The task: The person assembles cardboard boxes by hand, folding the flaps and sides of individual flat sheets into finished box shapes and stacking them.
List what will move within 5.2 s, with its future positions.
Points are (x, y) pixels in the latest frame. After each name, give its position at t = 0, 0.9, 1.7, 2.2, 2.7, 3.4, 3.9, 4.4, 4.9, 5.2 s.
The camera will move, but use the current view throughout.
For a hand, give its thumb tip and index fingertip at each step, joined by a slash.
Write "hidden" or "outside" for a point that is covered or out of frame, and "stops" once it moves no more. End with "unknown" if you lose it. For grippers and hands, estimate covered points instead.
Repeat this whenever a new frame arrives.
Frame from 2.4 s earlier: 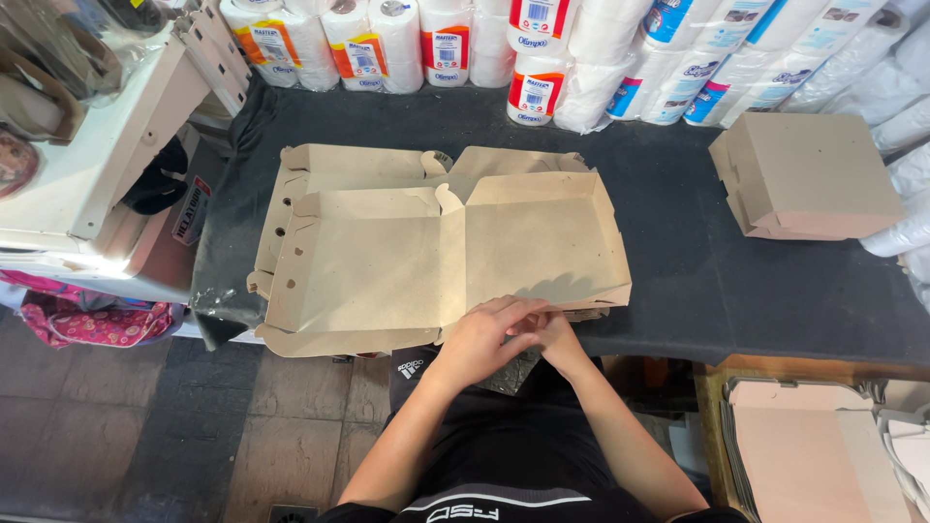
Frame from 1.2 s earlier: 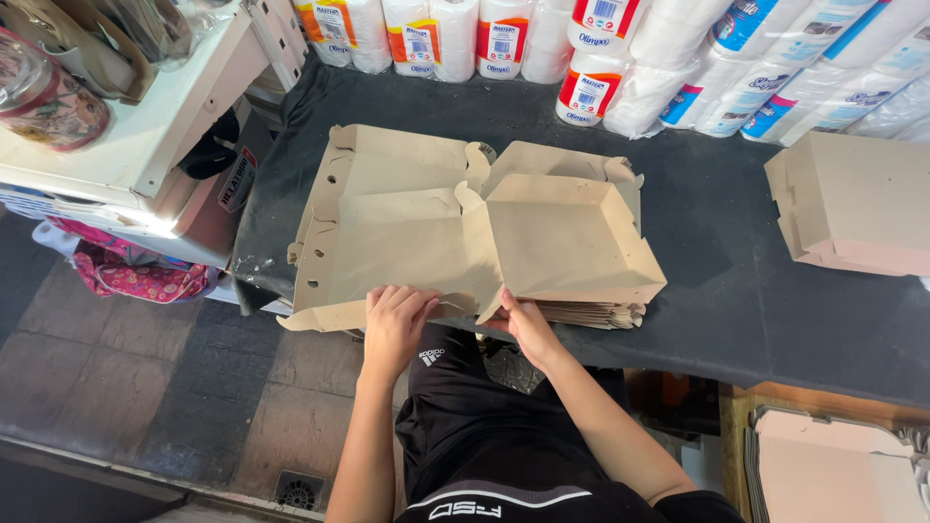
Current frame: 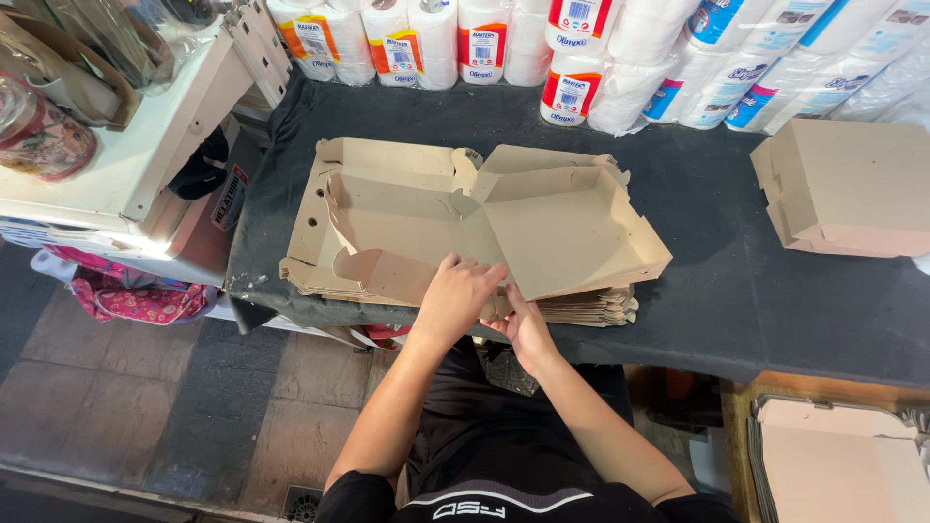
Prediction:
brown cardboard box blank: (487, 235) (497, 225) (528, 224) (546, 213) (550, 216) (551, 218) (555, 220) (544, 232) (537, 236) (536, 233)
left hand: (490, 286)/(494, 285) (514, 299)/(519, 300) (510, 281)/(512, 258) (568, 308)/(587, 294) (573, 309)/(590, 285) (560, 307)/(569, 286) (555, 316)/(556, 290) (545, 340)/(547, 327) (545, 353)/(549, 346) (547, 358)/(550, 351)
right hand: (508, 285)/(497, 282) (519, 285)/(505, 278) (534, 328)/(517, 348) (624, 283)/(612, 257) (599, 307)/(603, 277) (583, 304)/(580, 288) (577, 297)/(570, 287) (563, 263)/(556, 243) (553, 157)/(554, 130) (556, 143)/(556, 130)

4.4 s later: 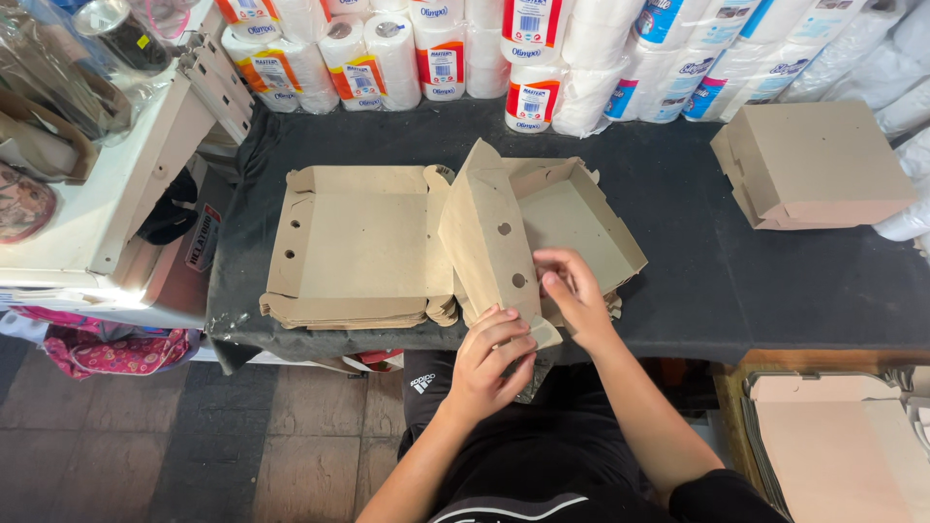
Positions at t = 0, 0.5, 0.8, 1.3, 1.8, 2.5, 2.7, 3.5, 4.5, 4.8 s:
brown cardboard box blank: (523, 244) (516, 249) (515, 246) (515, 252) (515, 253) (510, 255) (495, 256) (471, 271) stops
left hand: (536, 350)/(536, 338) (538, 364)/(540, 357) (540, 369)/(542, 362) (539, 364)/(541, 357) (537, 361)/(541, 354) (502, 346)/(494, 336) (471, 339)/(445, 333) (397, 359)/(364, 377) (377, 384)/(356, 391) (380, 387)/(359, 393)
right hand: (545, 272)/(536, 253) (523, 170)/(521, 144) (524, 155)/(522, 142) (514, 193)/(504, 144) (513, 193)/(501, 169) (535, 191)/(528, 164) (560, 201)/(553, 180) (508, 233)/(505, 216) (439, 219)/(437, 206) (443, 214)/(443, 209)

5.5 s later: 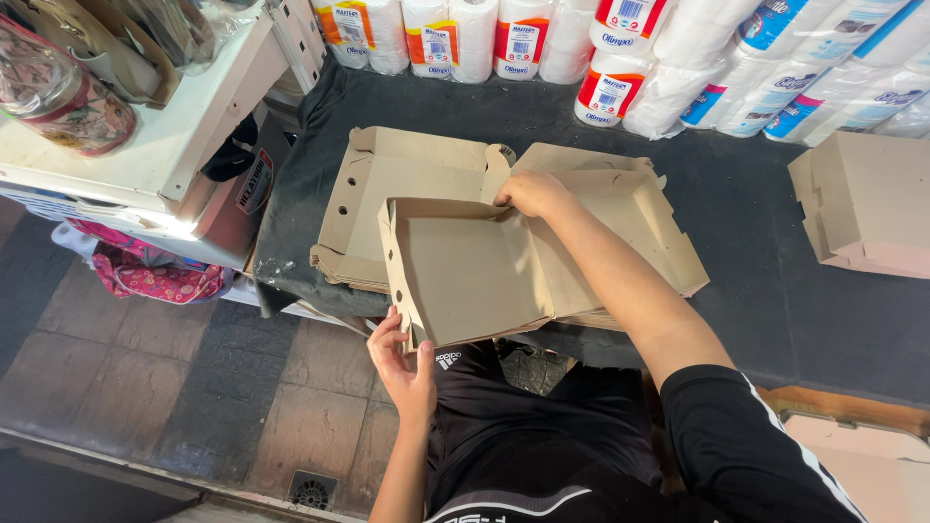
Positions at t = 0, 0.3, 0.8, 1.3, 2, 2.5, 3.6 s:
brown cardboard box blank: (526, 261) (528, 258) (535, 252) (547, 251) (561, 238) (612, 233) (590, 232)
left hand: (430, 337)/(408, 342) (458, 333)/(428, 331) (471, 322)/(440, 320) (473, 319)/(440, 313) (523, 308)/(489, 287) (586, 311)/(583, 282) (610, 320)/(586, 276)
right hand: (515, 204)/(506, 212) (512, 199)/(506, 203) (516, 199)/(509, 196) (603, 188)/(594, 180) (680, 221)/(686, 226) (685, 226)/(686, 187) (628, 272)/(614, 225)

